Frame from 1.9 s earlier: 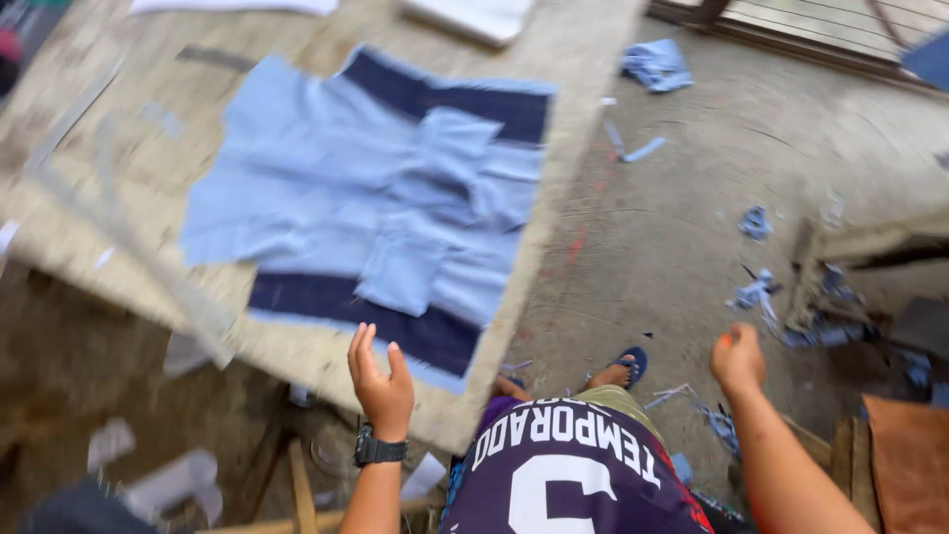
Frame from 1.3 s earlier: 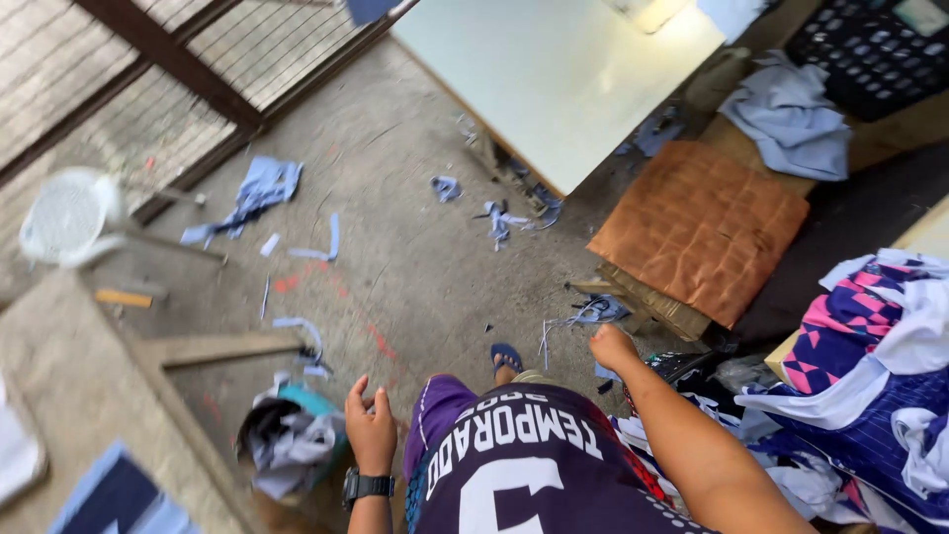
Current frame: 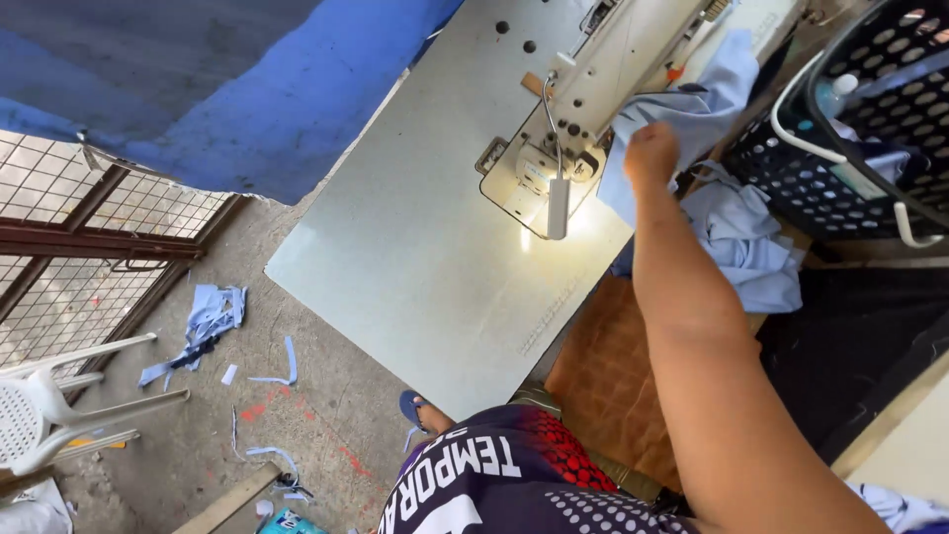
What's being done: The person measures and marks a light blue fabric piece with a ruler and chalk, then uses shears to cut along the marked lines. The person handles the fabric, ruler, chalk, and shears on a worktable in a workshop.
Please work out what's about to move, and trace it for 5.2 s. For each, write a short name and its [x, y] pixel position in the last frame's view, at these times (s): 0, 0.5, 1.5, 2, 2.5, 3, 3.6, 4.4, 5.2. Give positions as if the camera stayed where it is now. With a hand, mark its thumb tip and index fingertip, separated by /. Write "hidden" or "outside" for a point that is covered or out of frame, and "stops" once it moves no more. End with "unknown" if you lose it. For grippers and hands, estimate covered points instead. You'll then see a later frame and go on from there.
black-handled shears: hidden [617, 174] [542, 323] [297, 490] outside outside outside outside outside
orange tailor's chalk: [611, 259] [647, 158] hidden hidden hidden hidden hidden hidden hidden
loose light blue cloth: [685, 116] [706, 105] hidden hidden hidden hidden hidden hidden hidden
right hand: [640, 132]/[638, 133] [687, 129]/[684, 126] [525, 368]/[544, 352] [323, 530]/[329, 501] outside outside outside outside outside

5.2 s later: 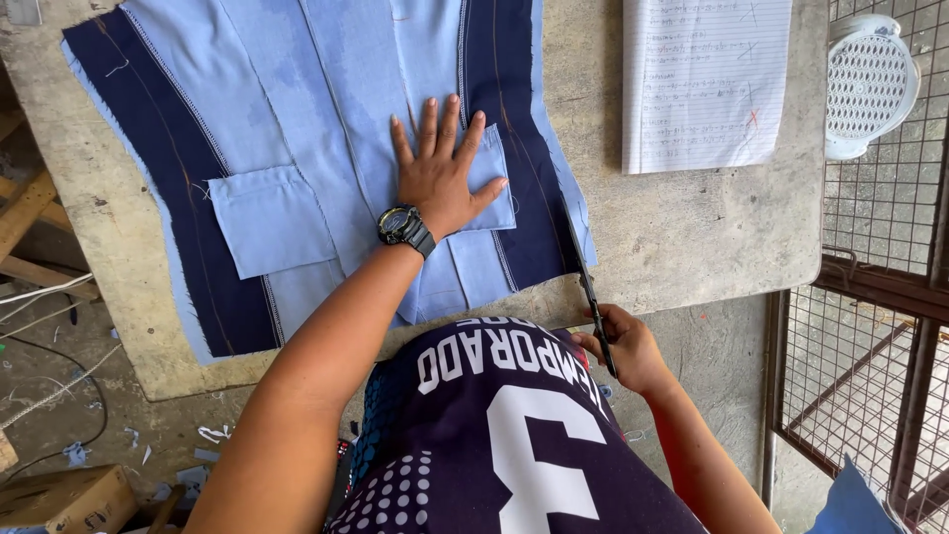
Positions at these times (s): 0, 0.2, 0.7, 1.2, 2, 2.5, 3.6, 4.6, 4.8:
black-handled shears: [587, 285] [586, 279] [586, 262] [578, 232] [563, 208] [545, 190] [514, 143] [507, 85] [506, 81]
left hand: [503, 180]/[481, 113] [505, 181]/[480, 112] [503, 179]/[481, 112] [504, 179]/[480, 111] [518, 154]/[508, 60] [515, 153]/[506, 62] [509, 154]/[504, 61] [500, 140]/[502, 59] [504, 143]/[501, 60]
right hand: [575, 338]/[583, 320] [574, 333]/[581, 315] [569, 310]/[580, 290] [568, 284]/[579, 269] [549, 257]/[567, 260] [521, 233]/[539, 228] [485, 184]/[507, 191] [473, 115]/[490, 134] [473, 115]/[493, 132]

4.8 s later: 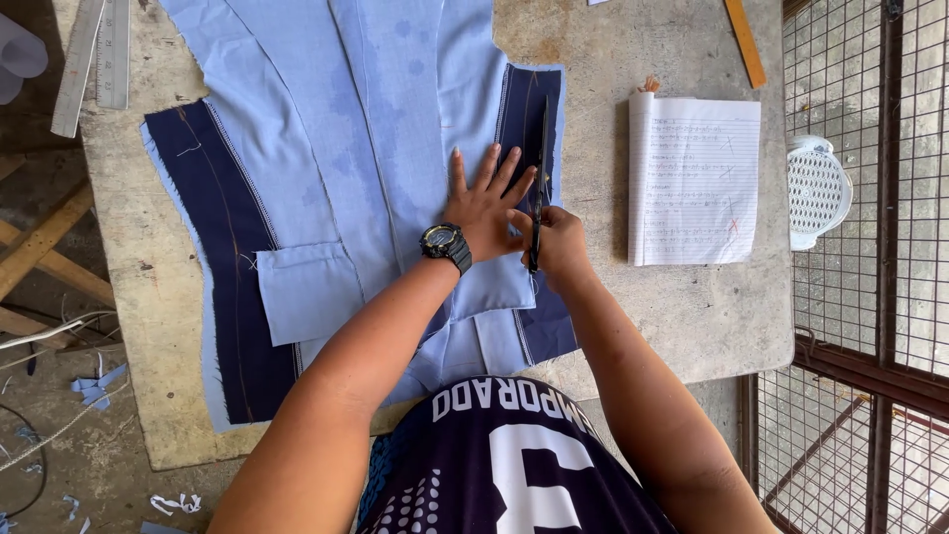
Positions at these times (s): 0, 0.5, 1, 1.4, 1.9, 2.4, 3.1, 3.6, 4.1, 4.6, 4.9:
black-handled shears: [540, 187] [542, 169] [545, 158] [577, 146] [707, 482] [621, 504] outside outside outside outside outside
thin blue and navy fabric strip: [558, 185] [558, 185] [558, 185] [558, 185] [606, 286] outside hidden hidden hidden hidden hidden
left hand: [531, 235]/[534, 168] [534, 237]/[533, 166] [534, 239]/[531, 167] [540, 239]/[533, 169] [586, 256]/[589, 266] [527, 478]/[516, 476] outside/[135, 526] [155, 467]/[147, 456] [192, 432]/[193, 429] [195, 429]/[186, 440] [181, 431]/[172, 441]
right hand: [511, 213]/[523, 226] [517, 196]/[528, 206] [517, 185]/[530, 193] [545, 179]/[560, 191] [658, 504]/[688, 459] outside outside outside outside outside outside

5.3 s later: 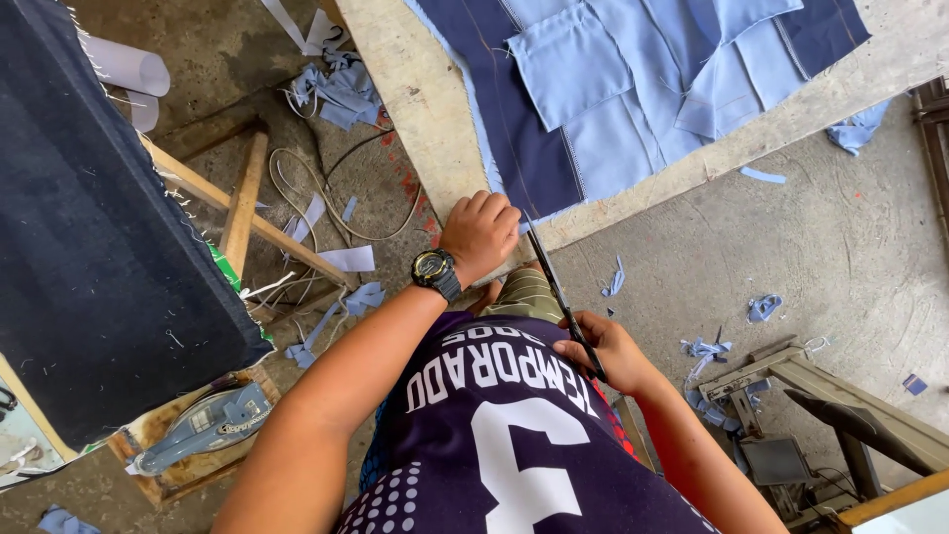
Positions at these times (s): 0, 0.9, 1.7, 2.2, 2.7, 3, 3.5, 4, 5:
black-handled shears: [564, 300] [556, 295] [543, 262] [532, 242] [525, 222] [519, 207] [514, 190] [512, 178] [506, 146]
thin blue and navy fabric strip: hidden hidden hidden hidden hidden hidden [500, 195] [494, 173] [487, 152]
left hand: [510, 220]/[508, 222] [515, 217]/[513, 219] [504, 211]/[504, 214] [503, 210]/[503, 212] [501, 209]/[501, 211] [495, 197]/[499, 192] [482, 147]/[480, 148] [483, 134]/[481, 112] [471, 108]/[468, 116]
right hand: [557, 348]/[558, 330] [549, 339]/[558, 323] [534, 309]/[544, 293] [523, 287]/[533, 274] [515, 266]/[526, 257] [508, 253]/[521, 243] [500, 234]/[514, 229] [502, 229]/[515, 222] [492, 193]/[508, 191]

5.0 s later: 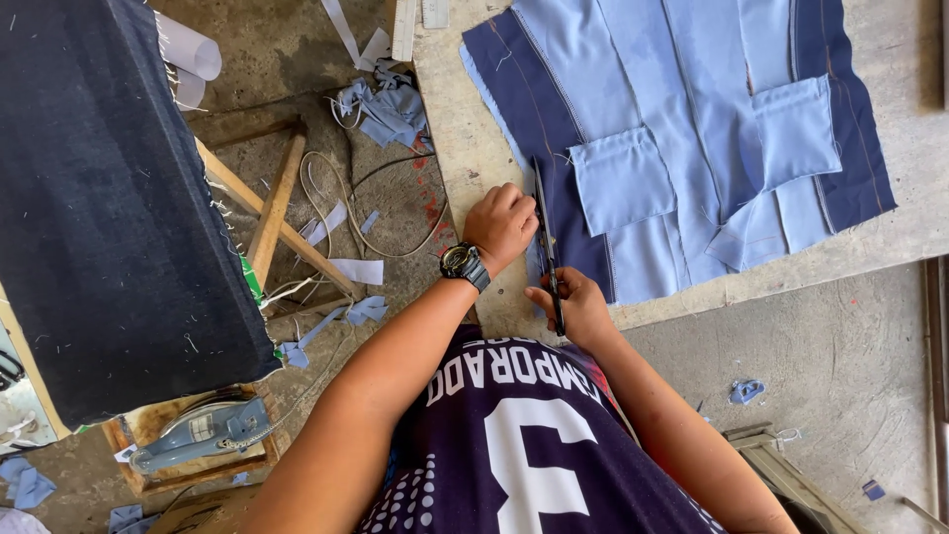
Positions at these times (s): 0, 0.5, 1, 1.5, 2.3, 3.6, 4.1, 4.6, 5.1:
light blue garment with navy side panels: [690, 141] [690, 141] [690, 141] [690, 141] [690, 141] [690, 141] [690, 141] [690, 141] [608, 63]
black-handled shears: [549, 249] [551, 236] [560, 222] [560, 200] [548, 159] [516, 101] [606, 179] [773, 361] [730, 487]
thin blue and navy fabric strip: [531, 252] [528, 254] [526, 220] [522, 190] [505, 136] [496, 122] [430, 267] hidden hidden
left hand: [524, 209]/[520, 218] [532, 202]/[528, 171] [519, 161]/[519, 173] [516, 158]/[517, 166] [519, 151]/[515, 159] [525, 152]/[518, 148] [407, 308]/[397, 296] [556, 265]/[527, 241] [555, 223]/[554, 216]
right hand: [528, 292]/[542, 288] [535, 280]/[551, 277] [545, 266]/[558, 259] [549, 243]/[563, 235] [542, 205]/[553, 197] [511, 146]/[524, 145] [586, 219]/[599, 213] [732, 360]/[733, 377] unknown

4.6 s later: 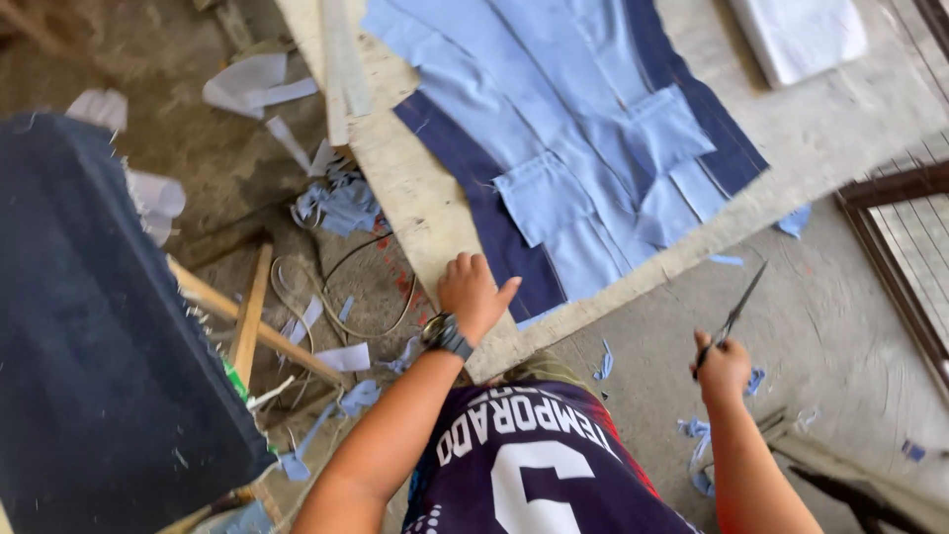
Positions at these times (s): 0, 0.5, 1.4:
light blue garment with navy side panels: [571, 141] [551, 138] [886, 418]
black-handled shears: [730, 322] [745, 460] outside
left hand: [511, 283]/[480, 268] [501, 249]/[499, 244] outside

